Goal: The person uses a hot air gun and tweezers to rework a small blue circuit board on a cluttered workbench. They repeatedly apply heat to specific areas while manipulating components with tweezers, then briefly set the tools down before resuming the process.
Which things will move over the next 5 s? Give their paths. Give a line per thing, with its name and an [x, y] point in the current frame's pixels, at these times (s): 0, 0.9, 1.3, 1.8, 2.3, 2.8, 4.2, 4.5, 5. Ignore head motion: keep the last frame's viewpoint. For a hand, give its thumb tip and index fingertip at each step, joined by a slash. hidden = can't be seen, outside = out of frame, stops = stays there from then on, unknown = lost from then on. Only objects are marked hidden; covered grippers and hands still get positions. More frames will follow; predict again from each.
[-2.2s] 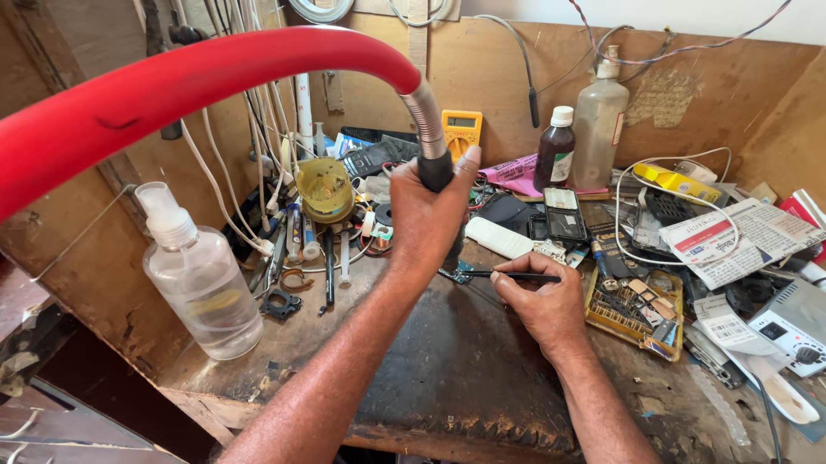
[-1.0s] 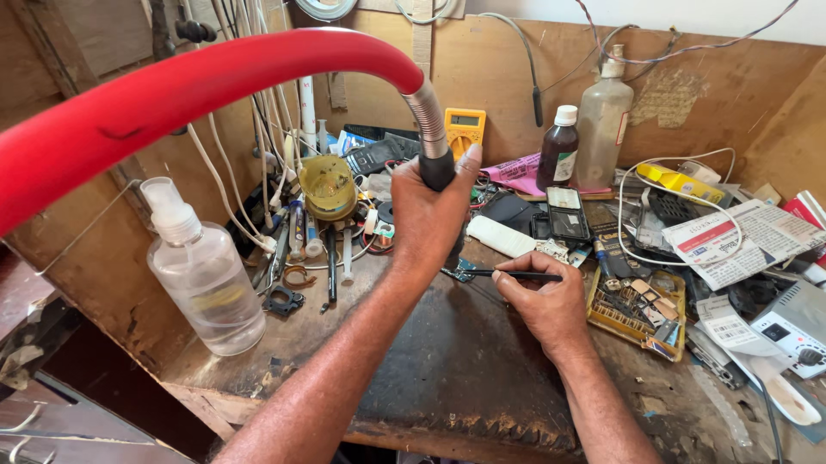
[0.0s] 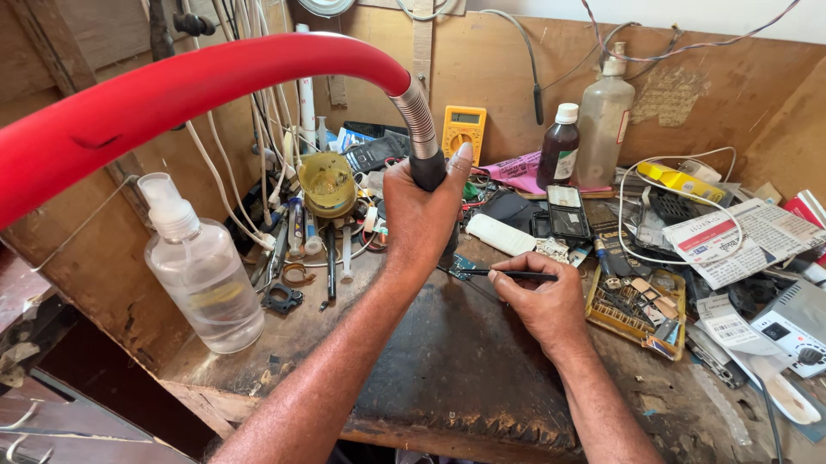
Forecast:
hot air gun with red hose: [429, 171] [430, 168] [437, 171] [439, 170] [433, 170] [436, 170] [438, 158] [449, 163] [437, 156]
left hand: [469, 151]/[462, 190] [472, 147]/[465, 186] [479, 150]/[472, 187] [480, 148]/[473, 189] [474, 149]/[467, 188] [478, 150]/[473, 185] [478, 140]/[470, 179] [487, 144]/[478, 182] [478, 135]/[469, 174]

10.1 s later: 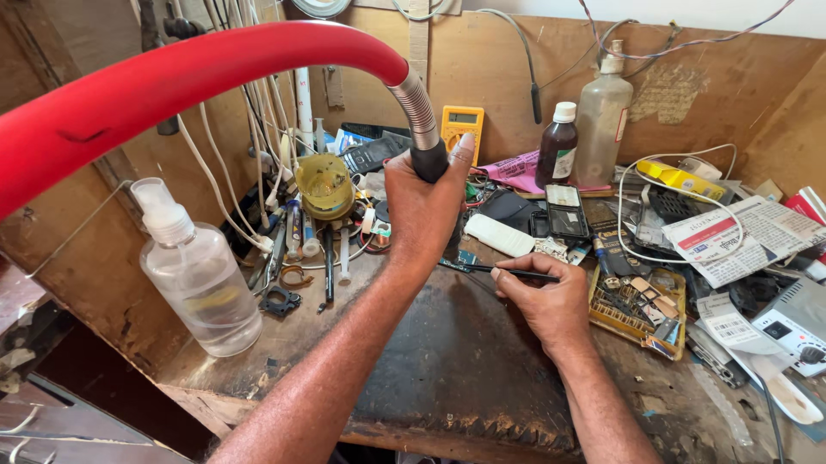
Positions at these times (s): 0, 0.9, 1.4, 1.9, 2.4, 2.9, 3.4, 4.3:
hot air gun with red hose: [430, 161] [423, 164] [420, 164] [425, 165] [429, 167] [426, 167] [429, 168] [445, 168]

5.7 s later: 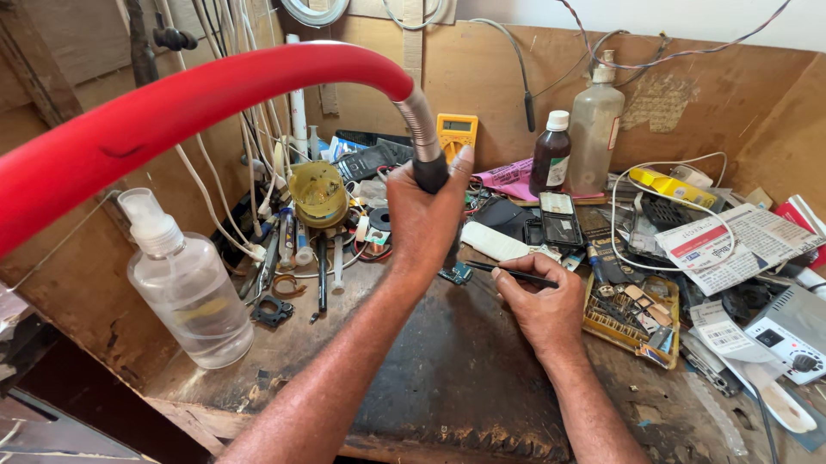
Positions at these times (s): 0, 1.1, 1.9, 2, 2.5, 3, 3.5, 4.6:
hot air gun with red hose: [431, 174] [432, 174] [431, 179] [437, 179] [427, 172] [417, 167] [427, 168] [421, 159]
left hand: [471, 153]/[464, 192] [469, 155]/[462, 193] [469, 158]/[465, 194] [475, 159]/[469, 192] [464, 151]/[460, 188] [457, 146]/[451, 186] [466, 150]/[459, 186] [461, 142]/[455, 178]

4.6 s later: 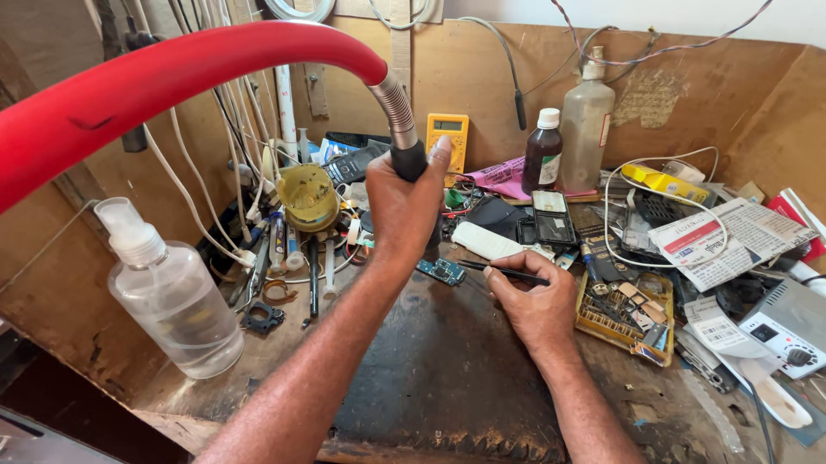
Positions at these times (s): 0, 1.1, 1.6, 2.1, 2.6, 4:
hot air gun with red hose: [409, 161] [420, 162] [413, 164] [410, 166] [413, 169] [427, 174]
left hand: [449, 143]/[444, 180] [459, 141]/[453, 180] [452, 145]/[447, 182] [450, 148]/[444, 185] [451, 150]/[446, 186] [465, 155]/[457, 196]

